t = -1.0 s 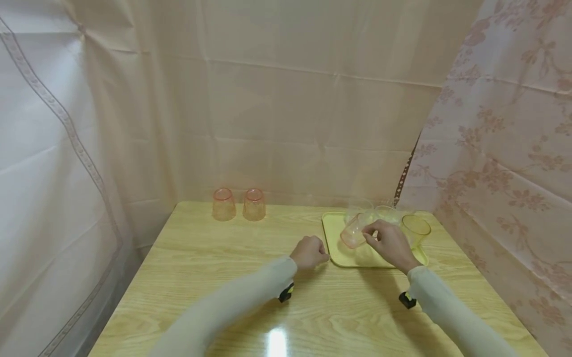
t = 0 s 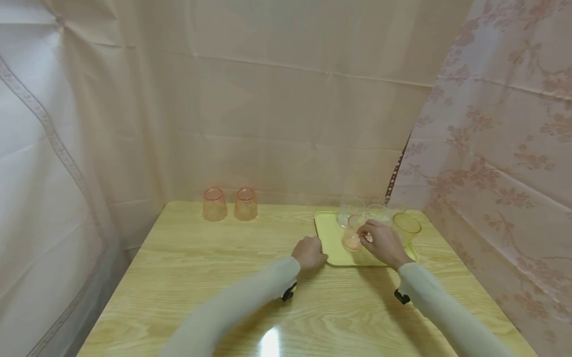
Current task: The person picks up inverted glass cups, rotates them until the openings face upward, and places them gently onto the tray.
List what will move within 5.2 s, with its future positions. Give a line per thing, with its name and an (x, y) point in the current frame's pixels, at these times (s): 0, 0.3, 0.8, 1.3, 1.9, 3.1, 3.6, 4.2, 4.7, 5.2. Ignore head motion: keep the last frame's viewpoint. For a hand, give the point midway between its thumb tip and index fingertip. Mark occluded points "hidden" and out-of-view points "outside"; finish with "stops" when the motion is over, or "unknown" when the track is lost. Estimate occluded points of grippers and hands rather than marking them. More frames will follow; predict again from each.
left hand: (322, 259) (322, 258) (322, 258) (322, 258) (322, 258) (305, 247) (278, 234) (245, 217) (230, 209) (223, 198)
right hand: (359, 236) (359, 236) (359, 236) (357, 234) (348, 240) (330, 263) stops

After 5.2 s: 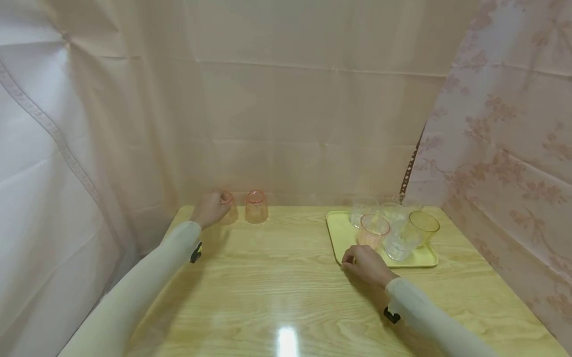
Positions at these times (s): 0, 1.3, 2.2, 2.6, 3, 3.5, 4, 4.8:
pink glass cup: (228, 207) (227, 206) (223, 213) (228, 216) (230, 219) (241, 227) (255, 233) (279, 244)
left hand: (231, 202) (231, 200) (230, 208) (229, 211) (229, 212) (239, 220) (252, 225) (277, 233)

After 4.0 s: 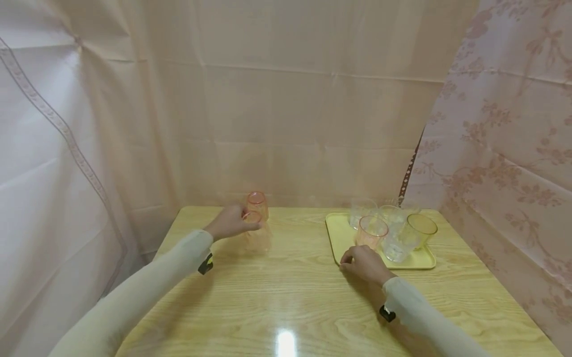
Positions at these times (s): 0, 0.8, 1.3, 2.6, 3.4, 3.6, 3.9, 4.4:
pink glass cup: (256, 231) (280, 241) (294, 242) (309, 241) (326, 228) (328, 228) (333, 224) (338, 220)
left hand: (253, 224) (277, 233) (287, 234) (297, 241) (302, 256) (306, 259) (314, 259) (322, 261)
right hand: (342, 265) (338, 261) (323, 257) (325, 241) (335, 229) (337, 228) (341, 226) (345, 224)

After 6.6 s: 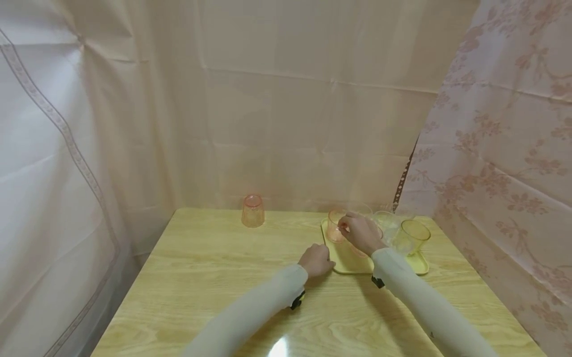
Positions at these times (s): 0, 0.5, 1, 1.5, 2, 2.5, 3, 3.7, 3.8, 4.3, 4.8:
left hand: (331, 266) (330, 265) (331, 266) (328, 266) (319, 260) (308, 252) (293, 238) (267, 216) (265, 213) (252, 205) (249, 204)
right hand: (340, 229) (340, 228) (338, 232) (337, 250) (334, 264) (333, 267) stops

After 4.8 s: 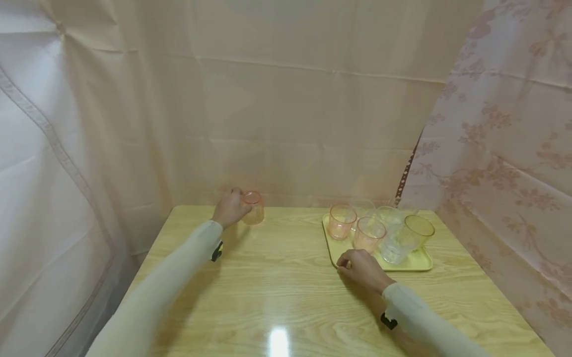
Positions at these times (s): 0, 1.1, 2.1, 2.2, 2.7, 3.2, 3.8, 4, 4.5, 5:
pink glass cup: (253, 207) (254, 206) (249, 214) (251, 216) (254, 221) (260, 231) (279, 244) (285, 247) (303, 251) (314, 253)
left hand: (248, 202) (255, 201) (253, 209) (256, 210) (260, 212) (263, 221) (280, 233) (284, 236) (297, 237) (301, 242)
right hand: (338, 268) (338, 268) (338, 268) (338, 269) (338, 268) (338, 268) (339, 268) (337, 267) (327, 259) (329, 252)

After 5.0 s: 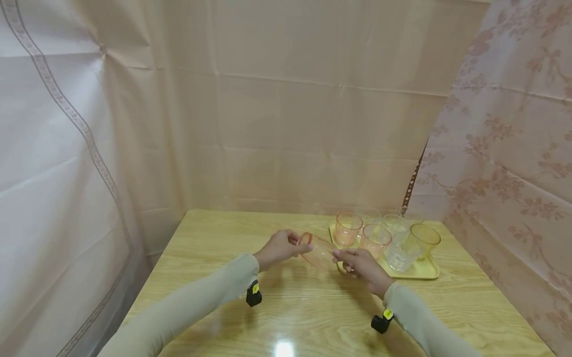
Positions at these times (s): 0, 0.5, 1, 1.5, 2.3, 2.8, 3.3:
pink glass cup: (319, 252) (327, 250) (335, 246) (341, 247) (349, 247) stops
left hand: (307, 245) (314, 252) (317, 259) (322, 265) (332, 268) stops
right hand: (335, 255) (341, 248) (344, 251) (350, 249) (356, 252) stops

